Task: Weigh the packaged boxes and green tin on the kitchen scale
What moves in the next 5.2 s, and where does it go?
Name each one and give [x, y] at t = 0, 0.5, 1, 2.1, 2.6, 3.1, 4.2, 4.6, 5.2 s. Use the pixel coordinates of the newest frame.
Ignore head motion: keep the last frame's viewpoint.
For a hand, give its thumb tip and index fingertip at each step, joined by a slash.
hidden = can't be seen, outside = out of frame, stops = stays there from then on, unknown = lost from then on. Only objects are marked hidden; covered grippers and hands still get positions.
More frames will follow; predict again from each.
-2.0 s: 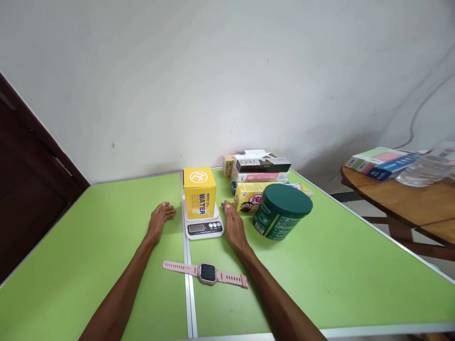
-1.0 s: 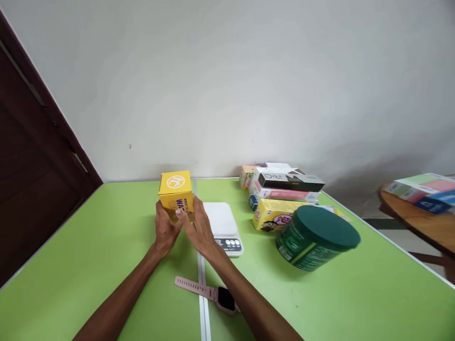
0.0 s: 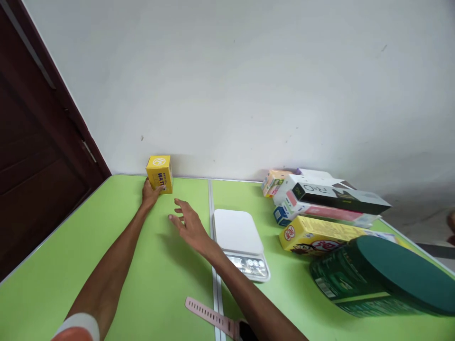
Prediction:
green round tin: [377, 278] [377, 278] [376, 273] [241, 217] [245, 218] [196, 182] [178, 173] stops
yellow snack box: [323, 237] [323, 237] [323, 237] [323, 237] [323, 237] [323, 237] [323, 237] [323, 237] [332, 241]
left hand: [165, 187]/[156, 180] [191, 195]/[166, 176] [394, 326]/[338, 251] [240, 245]/[217, 207] [242, 251]/[224, 212] [191, 205]/[170, 185] [169, 189]/[144, 179] [166, 191]/[137, 184] [341, 262]/[288, 219]
right hand: [171, 215]/[172, 199] outside [452, 321]/[377, 277] [284, 241]/[265, 225] [230, 237]/[254, 215] [185, 194]/[201, 182] [172, 186]/[190, 172] [315, 237]/[332, 221] [376, 264]/[371, 248]

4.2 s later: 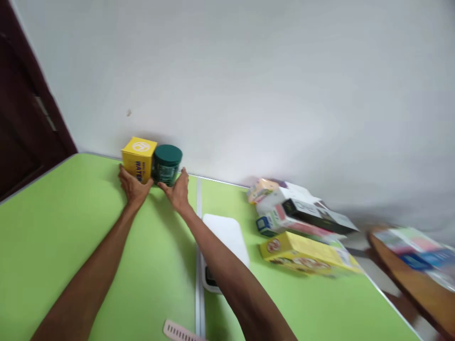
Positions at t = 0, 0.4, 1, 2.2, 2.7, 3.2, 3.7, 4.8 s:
yellow snack box: [300, 255] [300, 255] [310, 256] [232, 231] [231, 236] [129, 198] [132, 176] [134, 177]
left hand: [153, 180]/[122, 165] [149, 184]/[112, 171] [325, 283]/[279, 233] [201, 246]/[183, 218] [225, 260]/[198, 223] unknown
right hand: [158, 180]/[180, 166] [310, 259]/[325, 244] [347, 283]/[337, 263] [274, 267]/[263, 247] [252, 270]/[254, 243] [142, 220]/[152, 199] [135, 201]/[150, 181] [399, 276]/[361, 256]

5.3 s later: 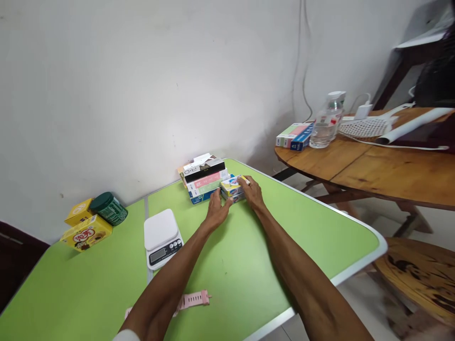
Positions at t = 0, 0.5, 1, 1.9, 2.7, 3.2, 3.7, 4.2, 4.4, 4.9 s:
stacked pair of soap boxes: [234, 189] [227, 204] [217, 229] [179, 225] [155, 230] [152, 231] [118, 233] [122, 221] [119, 224] [114, 225]
left hand: [231, 199]/[221, 188] [232, 216]/[216, 197] [213, 246]/[206, 222] [174, 243]/[170, 229] [137, 251]/[133, 233] [153, 243]/[143, 227] [118, 246]/[110, 232] [123, 231]/[115, 223] [122, 235]/[110, 229] [115, 241]/[101, 237]
right hand: [238, 177]/[237, 180] [234, 195]/[232, 195] [220, 236]/[220, 214] [182, 237]/[181, 216] [170, 227]/[176, 213] [153, 229]/[157, 229] [124, 234]/[124, 231] [125, 227]/[126, 221] [125, 228]/[125, 221] [116, 235]/[115, 222]

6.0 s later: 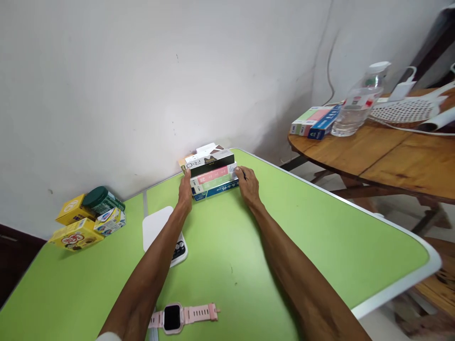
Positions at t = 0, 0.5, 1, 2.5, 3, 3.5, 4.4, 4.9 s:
black and white long box: [211, 163] [209, 167] [199, 172] [123, 241] [91, 255] [93, 249] [84, 256] [84, 256]
pink toothpaste box: [213, 174] [213, 174] [213, 174] [213, 174] [213, 174] [213, 174] [210, 179] [181, 190]
left hand: [187, 169]/[194, 174] [185, 175]/[192, 178] [170, 181]/[175, 179] [95, 263]/[96, 250] [76, 264]/[68, 267] [74, 260]/[62, 263] [192, 192]/[183, 185] [158, 206]/[158, 196]
right hand: [239, 167]/[234, 169] [240, 164]/[234, 161] [218, 174]/[218, 157] [133, 250]/[142, 233] [85, 259]/[104, 242] [81, 270]/[102, 242] [231, 178]/[232, 170] [206, 190]/[204, 184]

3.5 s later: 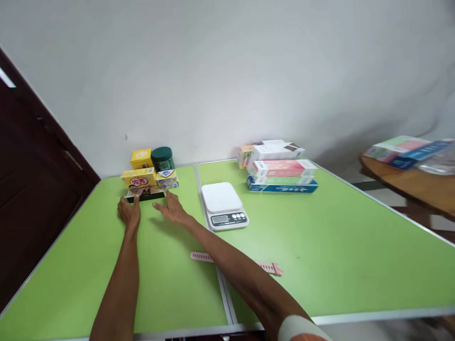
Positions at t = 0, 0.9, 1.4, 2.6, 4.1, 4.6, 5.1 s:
pink toothpaste box: [283, 168] [287, 167] [268, 165] [223, 193] [142, 187] [147, 189] [142, 191]
left hand: [136, 196]/[124, 196] [274, 171]/[255, 165] [254, 170]/[240, 165] [204, 207]/[192, 197] unknown
right hand: [152, 204]/[162, 190] [324, 170]/[312, 165] [312, 170]/[291, 167] [250, 195]/[241, 188] [160, 197]/[164, 186] unknown

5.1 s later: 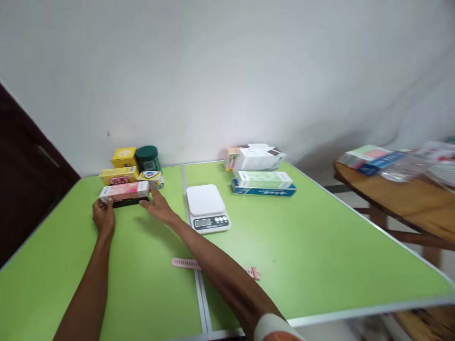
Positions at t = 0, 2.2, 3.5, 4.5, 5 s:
light green toothpaste box: [264, 178] [264, 178] [182, 185] [125, 185] [118, 182]
left hand: [112, 199]/[106, 200] [179, 206]/[170, 198] [155, 200]/[147, 191] [115, 197]/[87, 198] [147, 190]/[121, 180]

